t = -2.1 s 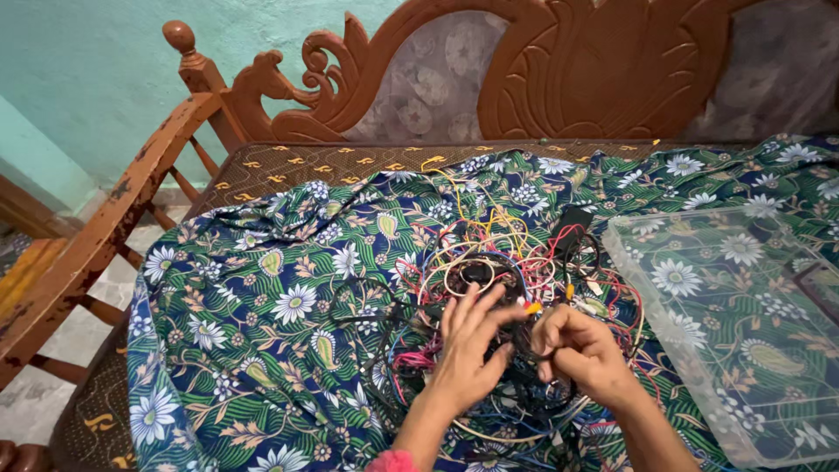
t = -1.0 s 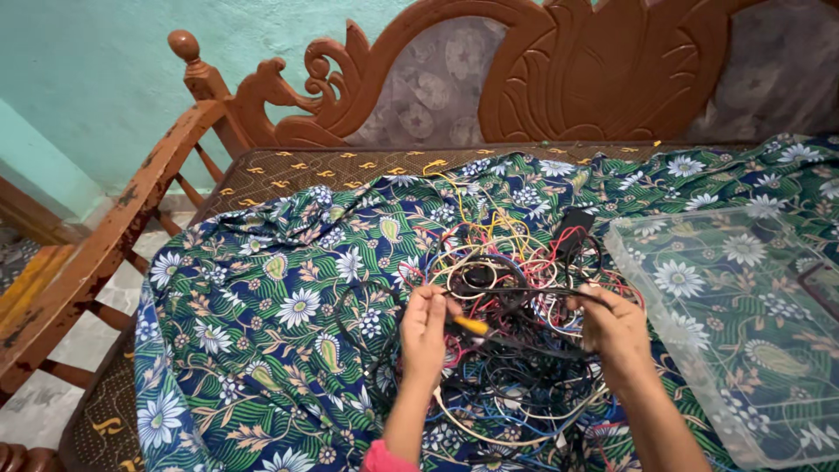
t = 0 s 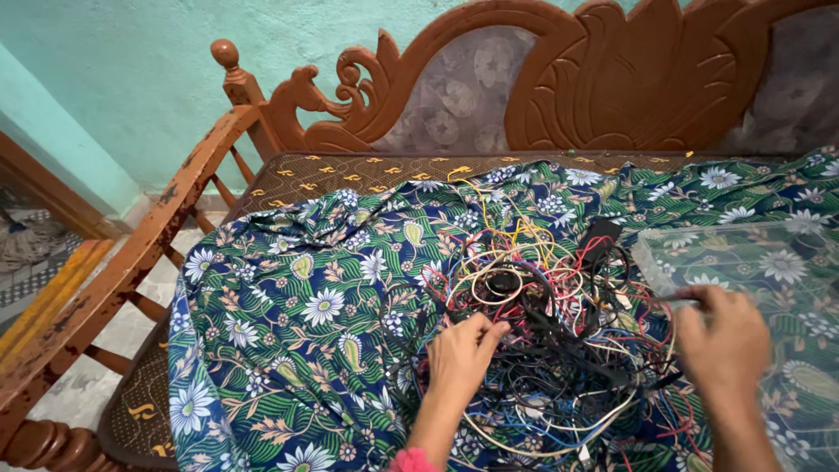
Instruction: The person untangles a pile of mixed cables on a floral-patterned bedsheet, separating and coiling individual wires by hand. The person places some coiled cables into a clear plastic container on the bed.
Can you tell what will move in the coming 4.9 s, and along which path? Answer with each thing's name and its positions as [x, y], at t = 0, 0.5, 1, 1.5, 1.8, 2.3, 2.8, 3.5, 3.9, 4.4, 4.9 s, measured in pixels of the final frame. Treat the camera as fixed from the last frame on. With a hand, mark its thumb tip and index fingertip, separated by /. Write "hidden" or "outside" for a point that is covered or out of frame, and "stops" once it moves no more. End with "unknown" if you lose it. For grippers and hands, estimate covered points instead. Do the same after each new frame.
black RCA cable with colored plugs: [564, 338] [538, 336] [550, 312] [555, 333] [549, 342] [545, 338] [554, 340] [530, 335] [534, 325] [510, 325] [530, 307]
left hand: [506, 323]/[491, 333] [509, 339]/[531, 350] [478, 318]/[491, 317] [508, 344]/[493, 298] [518, 343]/[506, 336] [502, 327]/[494, 332] [534, 355]/[545, 373] [392, 296]/[401, 290] [487, 334]/[497, 307] [471, 311]/[475, 301] [456, 297]/[458, 288]
right hand: [687, 308]/[686, 294] [557, 341]/[551, 328] [630, 310]/[630, 295] [606, 336]/[583, 321] [641, 324]/[623, 310] [651, 324]/[686, 267] [572, 337]/[570, 328] [626, 312]/[613, 309] [573, 330]/[556, 328] [545, 348]/[542, 330] [609, 297]/[588, 310]

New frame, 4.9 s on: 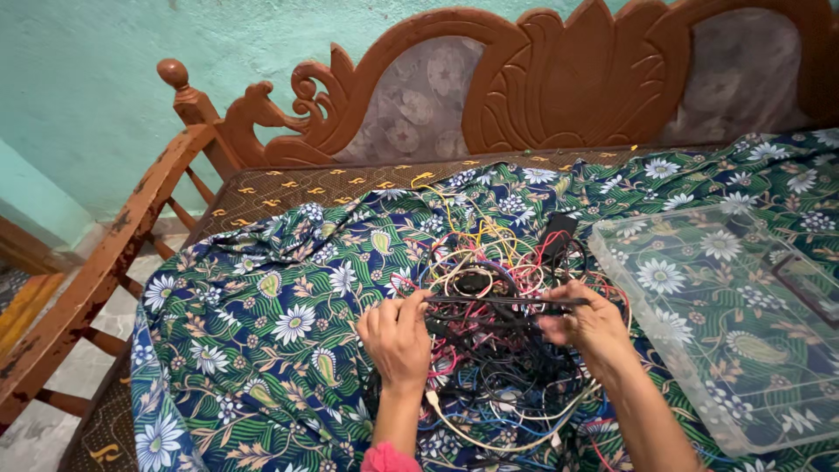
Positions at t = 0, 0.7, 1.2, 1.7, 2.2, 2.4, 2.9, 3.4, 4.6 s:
black RCA cable with colored plugs: [498, 303] [527, 308] [514, 292] [485, 304] [507, 318] [508, 317] [510, 310] [501, 295] [494, 306]
left hand: [425, 301]/[426, 291] [402, 305]/[404, 295] [349, 294]/[353, 282] [279, 308]/[275, 291] [485, 331]/[473, 293] [472, 324]/[479, 314] [467, 327]/[475, 311] [407, 304]/[413, 293] [421, 312]/[424, 305]
right hand: [571, 285]/[553, 299] [658, 273]/[662, 280] [629, 282]/[638, 276] [623, 294]/[619, 277] [532, 342]/[534, 323] [544, 325]/[551, 315] [572, 295]/[570, 281] [608, 285]/[597, 274] [567, 314]/[568, 303]

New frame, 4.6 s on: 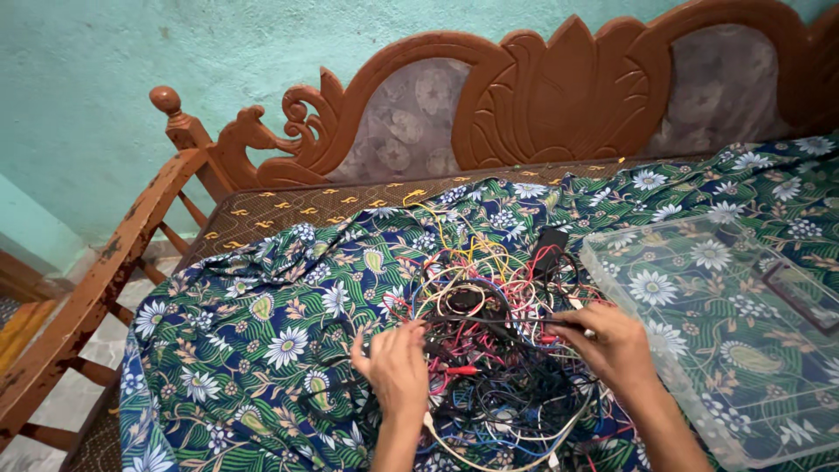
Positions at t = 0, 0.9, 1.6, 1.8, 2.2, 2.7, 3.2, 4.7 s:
black RCA cable with colored plugs: [488, 323] [495, 334] [489, 322] [478, 337] [498, 320] [495, 350] [507, 332] [526, 320]
left hand: [415, 330]/[418, 324] [484, 341]/[483, 332] [383, 326]/[394, 313] [451, 337]/[456, 323] [471, 341]/[461, 340] [495, 358]/[486, 352] [391, 337]/[395, 329] [437, 335]/[429, 348]
right hand: [560, 329]/[561, 318] [522, 346]/[509, 326] [588, 302]/[574, 298] [507, 354]/[505, 311] [589, 296]/[581, 289] [525, 366]/[502, 323] [623, 307]/[622, 274] [607, 289]/[601, 284]

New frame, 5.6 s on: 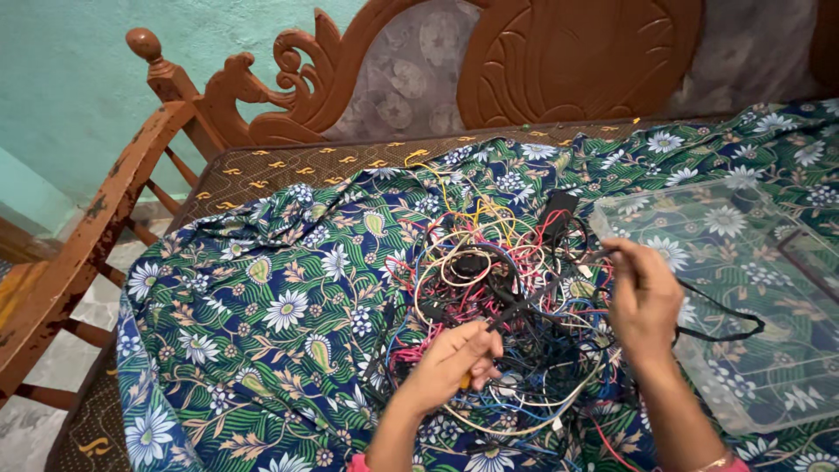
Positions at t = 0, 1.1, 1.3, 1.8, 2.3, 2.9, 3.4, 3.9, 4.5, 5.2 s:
black RCA cable with colored plugs: [544, 308] [536, 322] [521, 312] [460, 337] [527, 323] [441, 323] [517, 334] [483, 338] [467, 310] [507, 328]
left hand: [485, 333]/[498, 348] [511, 334]/[536, 347] [493, 321]/[535, 328] [398, 290]/[397, 259] [512, 340]/[536, 326] [410, 291]/[414, 259] [514, 340]/[515, 325] [442, 322]/[507, 311] [495, 319]/[470, 278] [496, 342]/[516, 363]
right hand: [617, 255]/[610, 242] [569, 308]/[566, 299] [559, 291]/[551, 280] [473, 372]/[481, 359] [545, 324]/[546, 313] [472, 360]/[484, 349] [545, 351]/[555, 326] [507, 352]/[519, 340] [489, 376]/[501, 360] [521, 314]/[516, 280]

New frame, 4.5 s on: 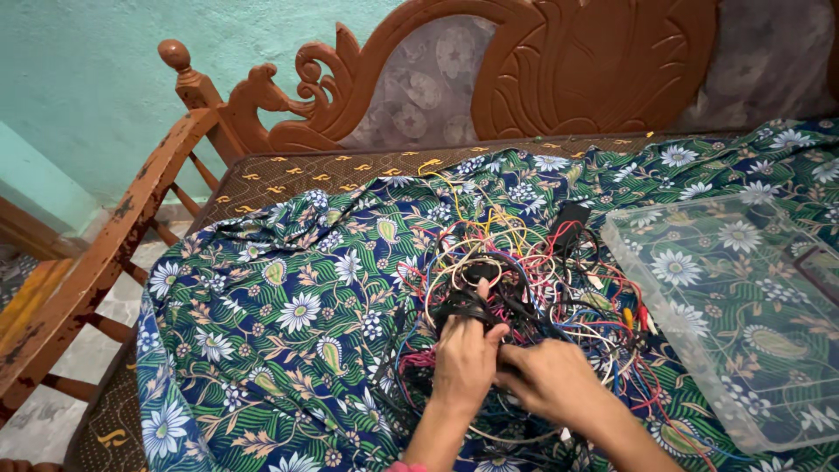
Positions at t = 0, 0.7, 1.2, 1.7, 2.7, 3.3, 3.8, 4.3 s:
black RCA cable with colored plugs: [475, 315] [514, 333] [507, 346] [505, 345] [484, 319] [490, 319] [505, 321] [487, 318]
left hand: [503, 324]/[479, 282] [504, 346]/[523, 368] [494, 334]/[499, 359] [484, 305]/[497, 340] [429, 287]/[452, 313] [447, 286]/[465, 316] [478, 301]/[481, 326] [445, 295]/[466, 317]
right hand: [496, 381]/[508, 365] [529, 320]/[524, 286] [528, 338]/[508, 317] [517, 358]/[498, 333] [603, 323]/[568, 331] [631, 297]/[619, 307] [642, 278]/[639, 271] [496, 322]/[514, 269]

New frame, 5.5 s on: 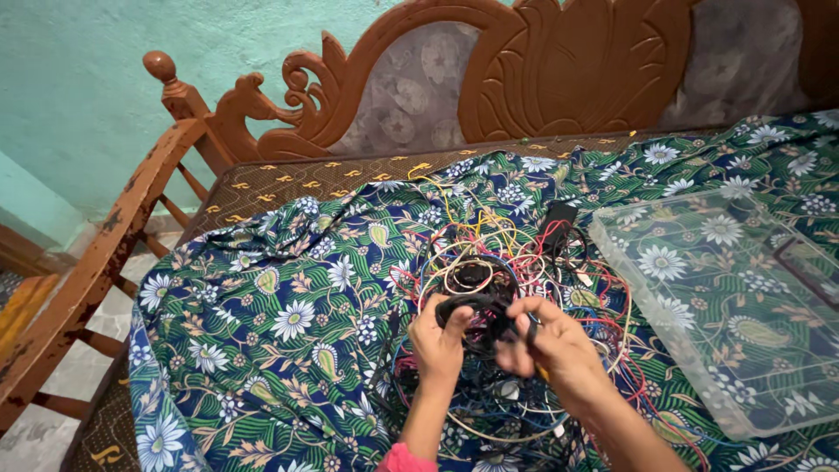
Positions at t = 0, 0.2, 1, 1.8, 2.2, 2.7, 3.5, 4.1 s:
black RCA cable with colored plugs: [477, 321] [474, 321] [467, 310] [471, 282] [489, 296] [504, 303] [496, 298] [495, 293]
left hand: [468, 307]/[460, 312] [454, 307]/[441, 305] [424, 313]/[452, 325] [447, 286]/[454, 269] [475, 305]/[474, 284] [485, 298]/[486, 279] [468, 292]/[466, 276] [467, 291]/[463, 274]
right hand: [521, 317]/[508, 311] [552, 314]/[527, 304] [487, 337]/[489, 313] [529, 265]/[513, 249] [520, 298]/[519, 269] [513, 326]/[513, 285] [528, 310]/[530, 283] [512, 313]/[533, 279]

